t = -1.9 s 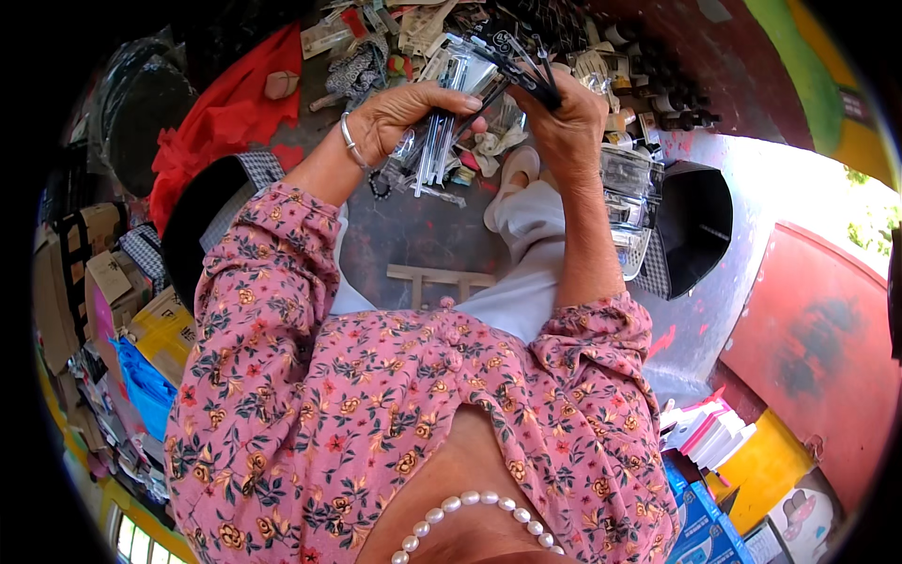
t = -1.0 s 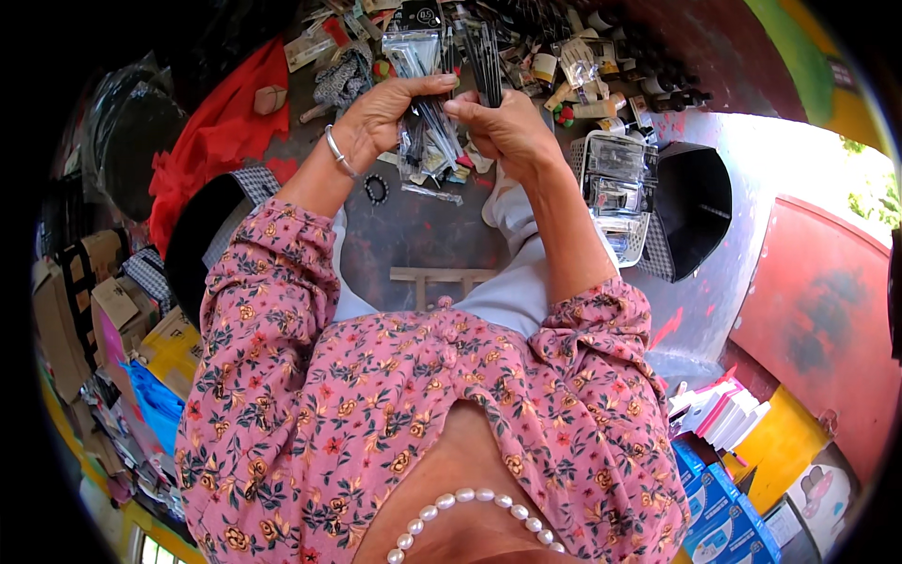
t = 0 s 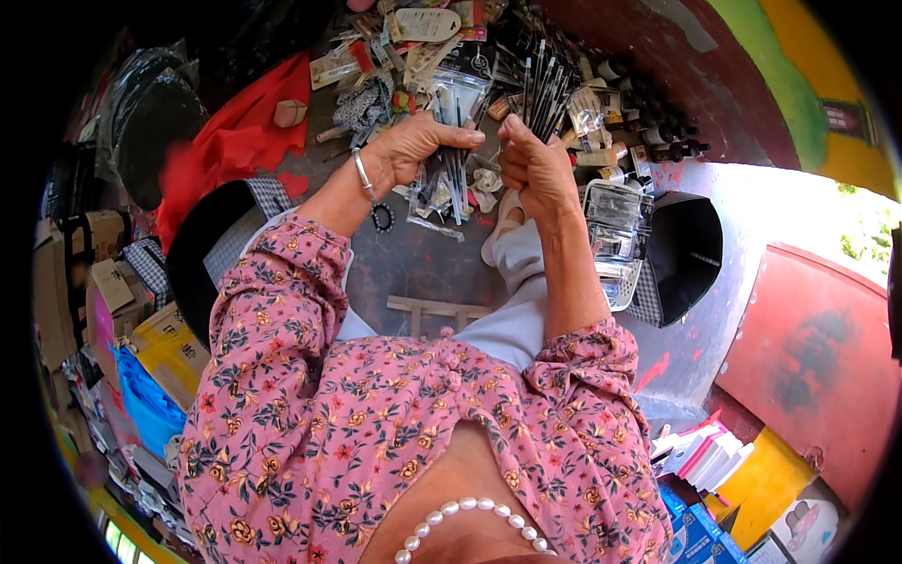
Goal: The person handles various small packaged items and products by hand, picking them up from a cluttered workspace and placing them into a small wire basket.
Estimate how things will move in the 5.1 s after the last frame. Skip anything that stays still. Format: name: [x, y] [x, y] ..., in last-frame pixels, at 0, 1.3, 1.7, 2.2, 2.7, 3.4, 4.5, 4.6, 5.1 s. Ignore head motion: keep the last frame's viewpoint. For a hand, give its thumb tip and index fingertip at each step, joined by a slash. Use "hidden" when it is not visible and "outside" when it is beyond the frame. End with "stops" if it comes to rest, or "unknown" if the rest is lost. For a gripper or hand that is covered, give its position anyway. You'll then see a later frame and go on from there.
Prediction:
clear plastic refill packet with black header: [457, 107] [459, 137] [459, 132] [450, 114] [452, 102] [462, 116] [453, 111] [446, 108] [444, 99]
bundle of black pen refills: [541, 106] [569, 111] [552, 108] [567, 103] [485, 135] [623, 118] [615, 112] [588, 110] [497, 126]
left hand: [479, 134]/[476, 131] [479, 157]/[486, 163] [481, 156]/[483, 158] [471, 120]/[474, 135] [470, 112]/[475, 122] [486, 139]/[476, 147] [472, 114]/[465, 138] [463, 101]/[459, 127] [464, 91]/[474, 113]
right hand: [512, 118]/[507, 135] [532, 113]/[538, 124] [509, 121]/[512, 126] [538, 108]/[522, 122] [462, 164]/[455, 141] [607, 111]/[590, 114] [591, 100]/[573, 121] [541, 114]/[536, 116] [468, 162]/[457, 149]

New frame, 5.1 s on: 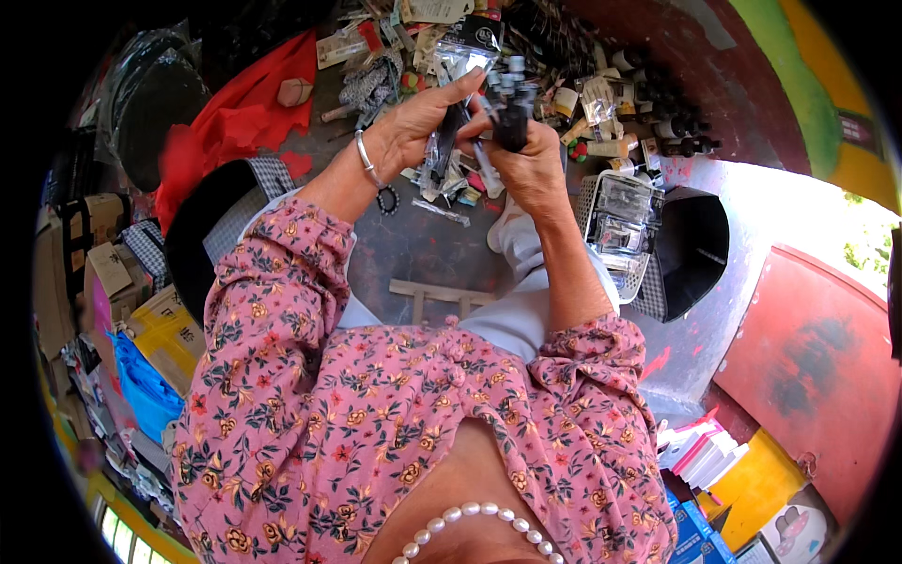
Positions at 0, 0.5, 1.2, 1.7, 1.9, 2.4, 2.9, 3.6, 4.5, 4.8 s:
clear plastic refill packet with black header: [457, 82] [431, 74] [422, 62] [409, 64] [407, 64] [404, 64] [408, 55] [436, 78] [435, 57] [448, 67]
bundle of black pen refills: [512, 113] [612, 108] [633, 114] [620, 109] [612, 108] [604, 108] [609, 105] [543, 111] [526, 105] [518, 102]
left hand: [478, 74]/[487, 98] [455, 64]/[480, 72] [453, 65]/[459, 71] [439, 60]/[445, 65] [439, 57]/[448, 66] [435, 58]/[444, 56] [434, 54]/[442, 59] [463, 75]/[467, 88] [460, 57]/[470, 77] [480, 91]/[480, 85]
right hand: [480, 149]/[469, 134] [539, 118]/[544, 107] [579, 110]/[576, 102] [581, 103]/[573, 101] [575, 101]/[565, 99] [575, 98]/[561, 96] [573, 99]/[561, 100] [497, 123]/[492, 113] [484, 125]/[486, 129] [482, 123]/[479, 128]

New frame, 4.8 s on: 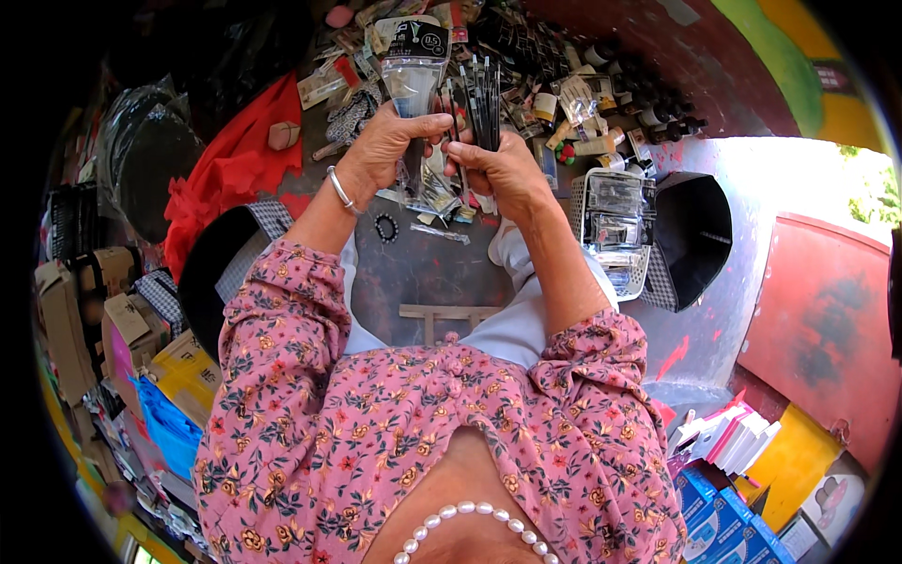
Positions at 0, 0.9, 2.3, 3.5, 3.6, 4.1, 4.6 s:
clear plastic refill packet with black header: [413, 96] [398, 107] [426, 101] [384, 102] [385, 97] [384, 132] [396, 113]
bundle of black pen refills: [483, 117] [562, 108] [477, 104] [405, 173] [406, 171] [453, 146] [501, 124]
single black pen refill: hidden hidden hidden [368, 205] [373, 227] [378, 264] [384, 301]
left hand: [446, 113]/[446, 107] [409, 94]/[429, 100] [432, 116]/[451, 119] [404, 110]/[405, 124] [404, 109]/[411, 125] [363, 86]/[391, 86] [385, 86]/[415, 77]
right hand: [453, 144]/[452, 148] [541, 93]/[521, 100] [438, 111]/[432, 130] [390, 196]/[400, 215] [394, 196]/[404, 216] [479, 113]/[482, 142] [464, 137]/[455, 136]

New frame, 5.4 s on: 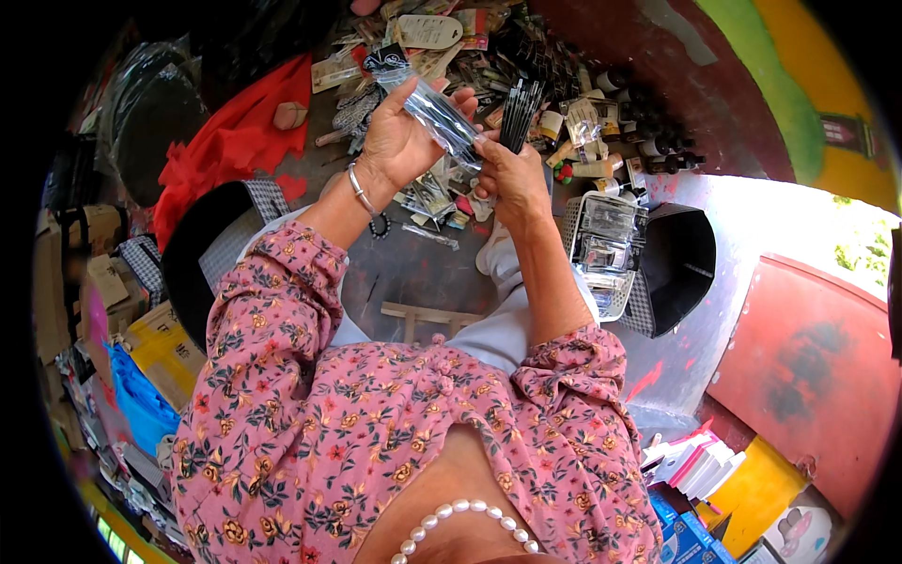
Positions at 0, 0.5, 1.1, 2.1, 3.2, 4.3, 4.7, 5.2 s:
clear plastic refill packet with black header: [428, 109] [435, 94] [446, 111] [447, 122] [439, 131] [416, 112] stops
bundle of black pen refills: [516, 124] [533, 121] [534, 120] [509, 122] [516, 112] [485, 151] stops
left hand: [413, 80]/[450, 80] [445, 104]/[471, 81] [446, 117]/[472, 100] [421, 86]/[462, 100] [428, 93]/[456, 109] [400, 75]/[422, 90] [401, 78]/[423, 92] [404, 82]/[427, 99]
right hand: [480, 142]/[484, 144] [491, 134]/[496, 137] [499, 135]/[496, 127] [509, 136]/[511, 122] [478, 134]/[480, 132] [491, 166]/[504, 191] [487, 169]/[508, 175] [497, 173]/[518, 179]

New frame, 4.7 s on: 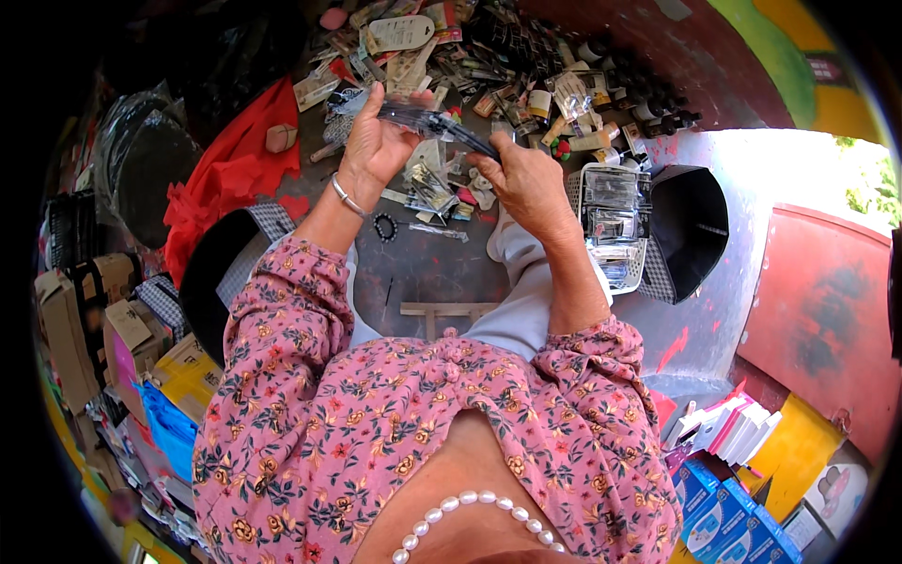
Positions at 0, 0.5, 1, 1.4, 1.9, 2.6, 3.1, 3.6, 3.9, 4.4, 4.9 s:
clear plastic refill packet with black header: [395, 114] [400, 112] [403, 118] [408, 124] [406, 124] [400, 125] [397, 116] [380, 101] [391, 104] [398, 111] [415, 119]
bundle of black pen refills: [468, 138] [475, 142] [474, 138] [473, 139] [473, 138] [466, 136] [466, 130] [471, 118] [468, 123] [452, 130] [469, 144]
left hand: [377, 84]/[400, 93] [381, 87]/[406, 99] [388, 88]/[414, 103] [391, 94]/[415, 107] [386, 94]/[417, 105] [385, 97]/[417, 105] [392, 91]/[417, 100] [381, 84]/[417, 86] [398, 87]/[438, 90] [442, 115]/[434, 100] [449, 126]/[442, 113]
right hand: [473, 156]/[497, 159] [485, 159]/[508, 162] [518, 155]/[520, 153] [521, 151]/[518, 129] [520, 150]/[514, 118] [508, 139]/[504, 110] [509, 136]/[505, 106] [514, 129]/[513, 97] [511, 127]/[508, 94] [487, 131]/[488, 94] [488, 177]/[488, 112]

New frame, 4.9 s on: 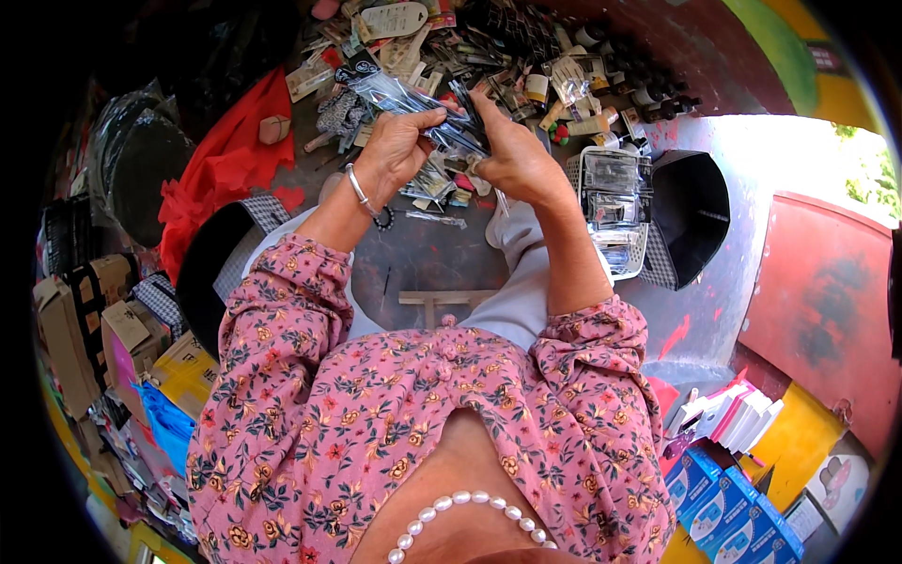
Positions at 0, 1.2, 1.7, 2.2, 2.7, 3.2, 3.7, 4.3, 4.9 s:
clear plastic refill packet with black header: [406, 103] [389, 89] [386, 85] [412, 90] [393, 88] [397, 86] [403, 89] [408, 87] [411, 85]
bundle of black pen refills: [462, 127] [477, 115] [563, 86] [535, 72] [498, 99] [480, 128] [484, 128] [481, 123] [488, 121]
left hand: [441, 109]/[434, 96] [416, 87]/[409, 71] [416, 83]/[404, 69] [426, 75]/[437, 66] [395, 67]/[412, 65] [381, 59]/[413, 59] [391, 61]/[419, 61] [397, 59]/[425, 60] [410, 63]/[436, 59]
right hand: [483, 161]/[482, 94] [546, 96]/[528, 97] [539, 80]/[519, 92] [508, 72]/[499, 83] [503, 105]/[491, 140] [482, 144]/[486, 173] [491, 142]/[493, 172] [489, 142]/[494, 166] [498, 140]/[505, 162]

